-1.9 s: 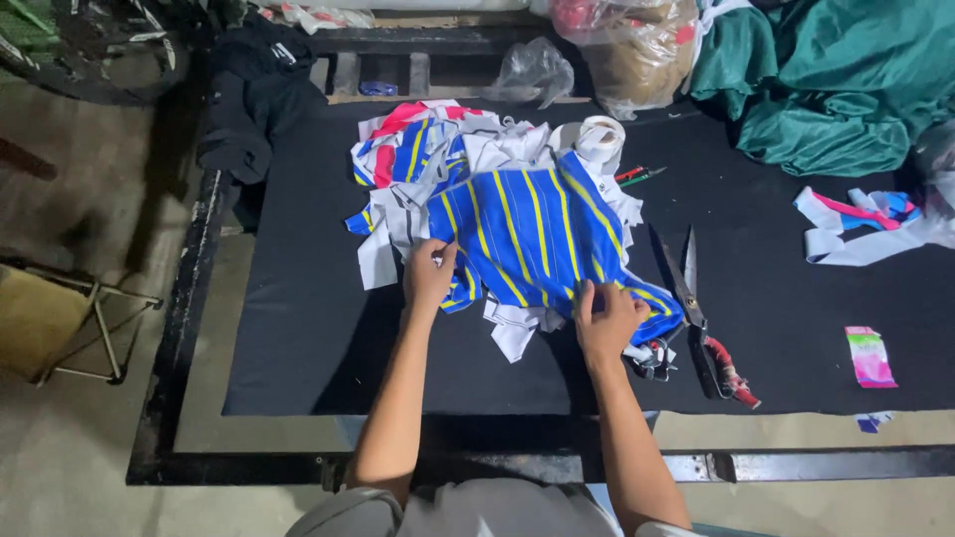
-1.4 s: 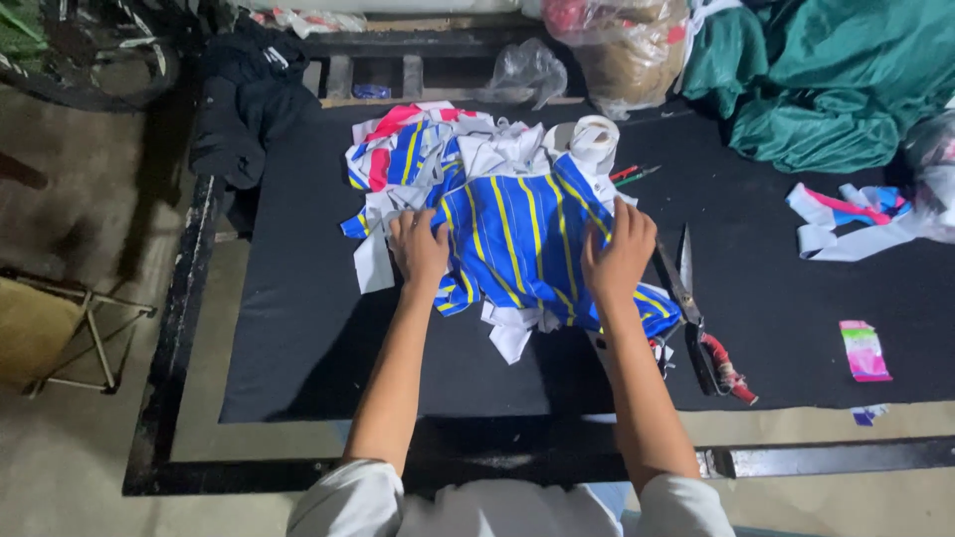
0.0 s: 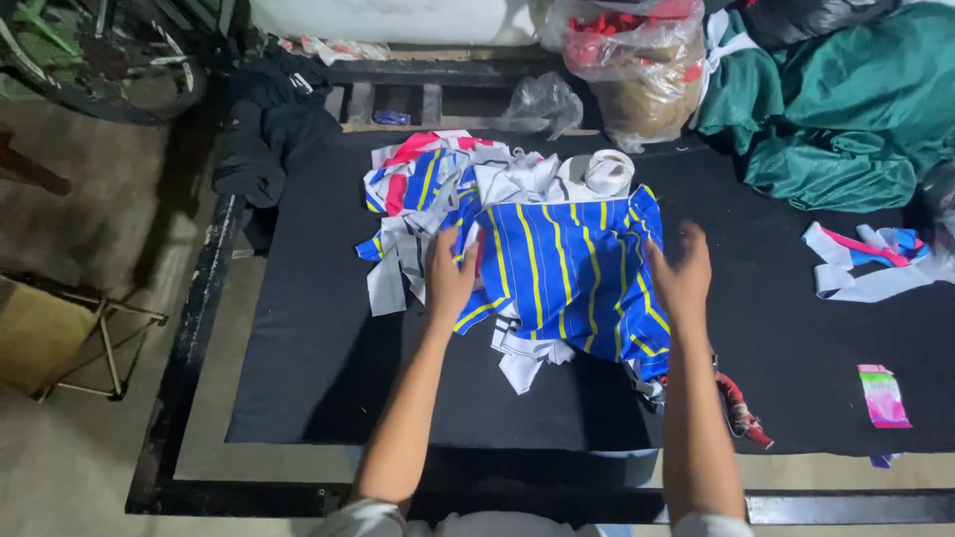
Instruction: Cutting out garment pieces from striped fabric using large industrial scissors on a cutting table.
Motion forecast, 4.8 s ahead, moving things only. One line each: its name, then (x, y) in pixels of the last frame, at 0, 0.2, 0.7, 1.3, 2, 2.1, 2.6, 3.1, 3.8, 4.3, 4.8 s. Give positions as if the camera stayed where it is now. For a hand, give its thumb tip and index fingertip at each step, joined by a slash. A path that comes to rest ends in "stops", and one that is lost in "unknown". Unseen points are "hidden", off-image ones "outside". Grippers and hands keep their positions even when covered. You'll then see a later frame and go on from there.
large tailor's scissors: (727, 391) (727, 391) (700, 332) (691, 364) (682, 378) (646, 382) (548, 406) (532, 391) (521, 375) stops
left hand: (474, 244)/(461, 233) (495, 266)/(475, 281) (483, 266)/(484, 276) (474, 268)/(476, 268) (474, 262)/(478, 263) (477, 257)/(480, 258) (484, 262)/(483, 253) (478, 275)/(480, 261) (478, 276)/(471, 261) stops
right hand: (647, 243)/(682, 224) (616, 303)/(637, 292) (675, 374)/(705, 366) (662, 396)/(696, 386) (670, 399)/(656, 396) (658, 418)/(621, 409) (563, 460)/(528, 438) (531, 421)/(510, 415) (521, 411)/(510, 391) (520, 403)/(508, 399) (519, 403)/(511, 398)

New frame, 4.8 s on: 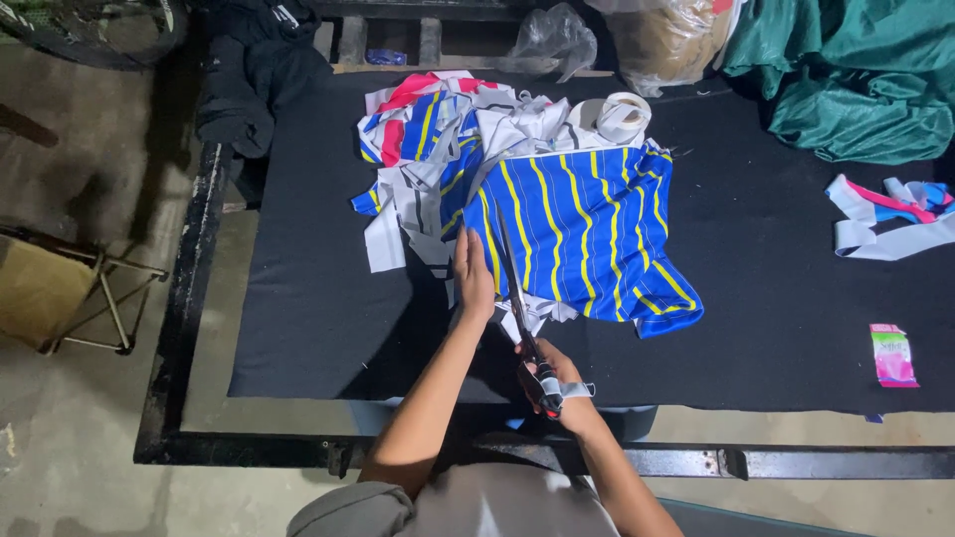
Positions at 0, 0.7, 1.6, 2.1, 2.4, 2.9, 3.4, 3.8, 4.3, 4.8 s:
large tailor's scissors: (524, 331) (528, 326) (529, 328) (527, 332) (528, 335) (526, 338) (525, 337) (527, 339) (687, 366) (741, 313)
left hand: (475, 232)/(467, 215) (474, 234)/(469, 218) (473, 235)/(471, 216) (473, 238)/(469, 221) (476, 241)/(471, 221) (474, 244)/(468, 224) (471, 245)/(464, 225) (470, 246)/(464, 225) (462, 247)/(461, 233) (481, 219)/(466, 203)
right hand: (522, 361)/(514, 356) (531, 362)/(518, 356) (527, 366)/(522, 357) (526, 366)/(521, 360) (530, 370)/(520, 363) (522, 370)/(519, 365) (517, 372)/(517, 364) (526, 375)/(517, 360) (697, 414)/(692, 358) (721, 347)/(737, 348)

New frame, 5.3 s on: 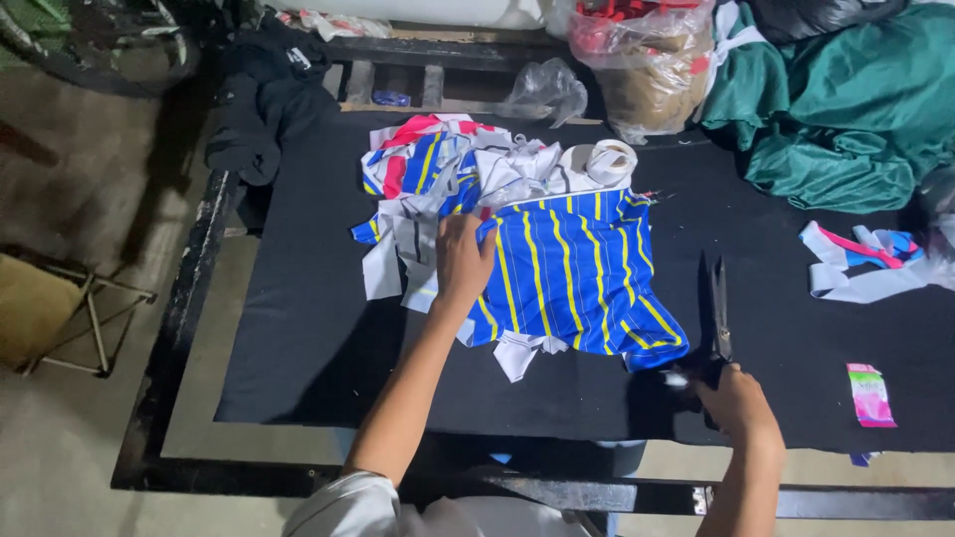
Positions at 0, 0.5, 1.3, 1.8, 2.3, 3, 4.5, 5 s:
blue fabric with yellow stripes: (571, 274) (602, 297) (588, 326) (581, 355) (562, 342) (566, 239) (575, 261) (572, 266)
left hand: (493, 230)/(483, 228) (557, 397)/(557, 382) (455, 355)/(436, 354) (423, 411)/(408, 393) (428, 363)/(427, 357) (472, 246)/(455, 236) (479, 330)/(462, 280) (487, 257)/(470, 260)
right hand: (693, 379)/(717, 392) (573, 388)/(555, 356) (718, 359)/(730, 350) (753, 406)/(766, 396) (683, 321)/(668, 323) (646, 246)/(665, 230) (677, 341)/(685, 339) (705, 401)/(728, 385)

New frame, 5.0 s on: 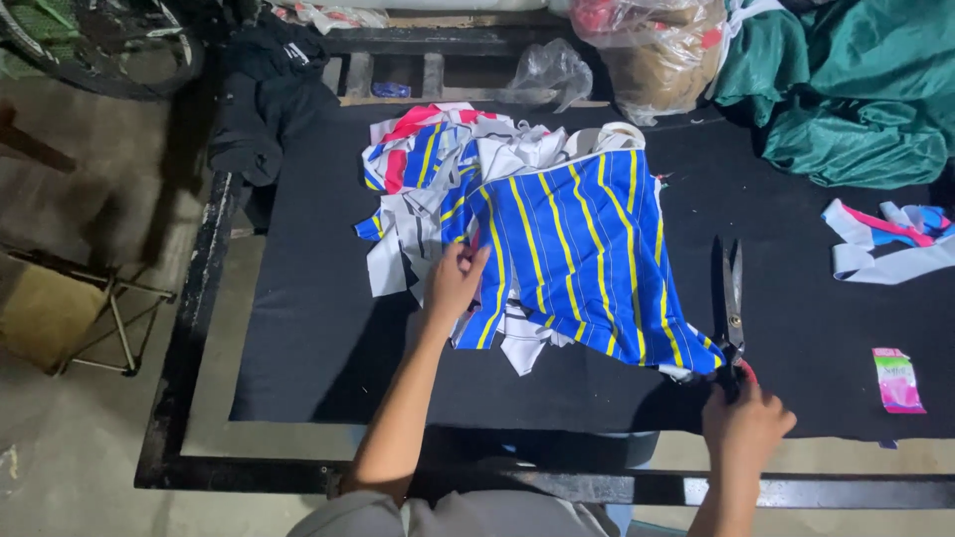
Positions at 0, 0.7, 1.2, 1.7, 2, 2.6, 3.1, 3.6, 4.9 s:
large tailor's scissors: (734, 337) (735, 333) (739, 346) (648, 350) (548, 369) (534, 350) (528, 339) (523, 332) (523, 327)
left hand: (487, 250)/(472, 253) (479, 217)/(470, 214) (478, 204)/(469, 206) (473, 203)/(476, 202) (476, 206)/(476, 199) (471, 218)/(467, 204) (467, 224)/(456, 207) (474, 222)/(455, 214) (468, 223)/(449, 220)
right hand: (718, 390)/(743, 374) (705, 375)/(736, 368) (743, 395)/(740, 388) (655, 384)/(632, 388) (559, 414)/(545, 420) (545, 377)/(530, 384) (545, 375)/(525, 372) (531, 362)/(528, 373) (524, 352)/(522, 373)

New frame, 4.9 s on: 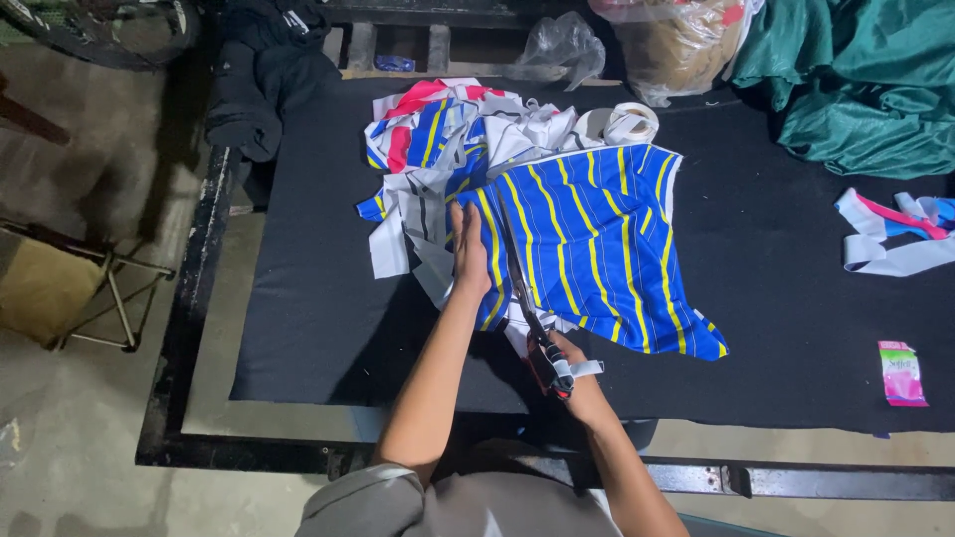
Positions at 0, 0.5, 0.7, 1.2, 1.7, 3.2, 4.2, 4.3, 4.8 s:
large tailor's scissors: (528, 310) (525, 313) (525, 317) (533, 319) (537, 309) (534, 314) (749, 334) (757, 339) (749, 332)
left hand: (473, 202)/(452, 199) (471, 201)/(451, 197) (469, 203)/(450, 200) (475, 203)/(455, 199) (488, 205)/(464, 193) (483, 208)/(463, 200) (463, 212)/(460, 212) (468, 208)/(461, 212) (482, 219)/(475, 222)
right hand: (527, 336)/(525, 357) (530, 336)/(528, 358) (530, 349)/(528, 363) (537, 348)/(532, 367) (538, 339)/(536, 357) (538, 360)/(548, 363) (739, 377)/(745, 363) (746, 375)/(749, 388) (724, 365)/(763, 369)

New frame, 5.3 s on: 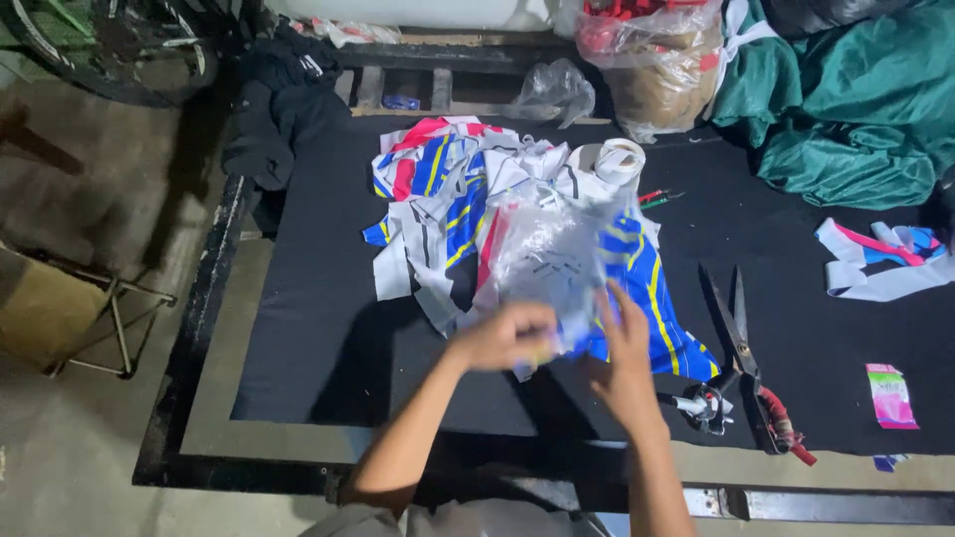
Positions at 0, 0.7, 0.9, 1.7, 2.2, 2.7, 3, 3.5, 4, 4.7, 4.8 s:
blue fabric with yellow stripes: (619, 298) (575, 344) (563, 344) (573, 338) (594, 349) (590, 290) (593, 283) (592, 281) stops
large tailor's scissors: (745, 359) (745, 359) (745, 359) (745, 359) (745, 359) (745, 359) (745, 359) (751, 335) (733, 338) (714, 306) (700, 281)
left hand: (554, 342)/(560, 335) (472, 331)/(476, 312) (472, 308)/(484, 297) (466, 302)/(452, 297) (480, 342)/(477, 332) (484, 223)/(490, 226) (489, 230)/(490, 232) (472, 215)/(461, 226) (480, 219)/(477, 225) stops
right hand: (589, 349)/(594, 289) (634, 376)/(640, 355) (613, 376)/(635, 374) (668, 356)/(686, 347) (698, 365)/(711, 363) (688, 234)/(704, 224) (729, 318)/(765, 316) (736, 400)/(760, 392) (744, 392)/(751, 396) (751, 373)/(729, 374) (763, 374)/(711, 360)

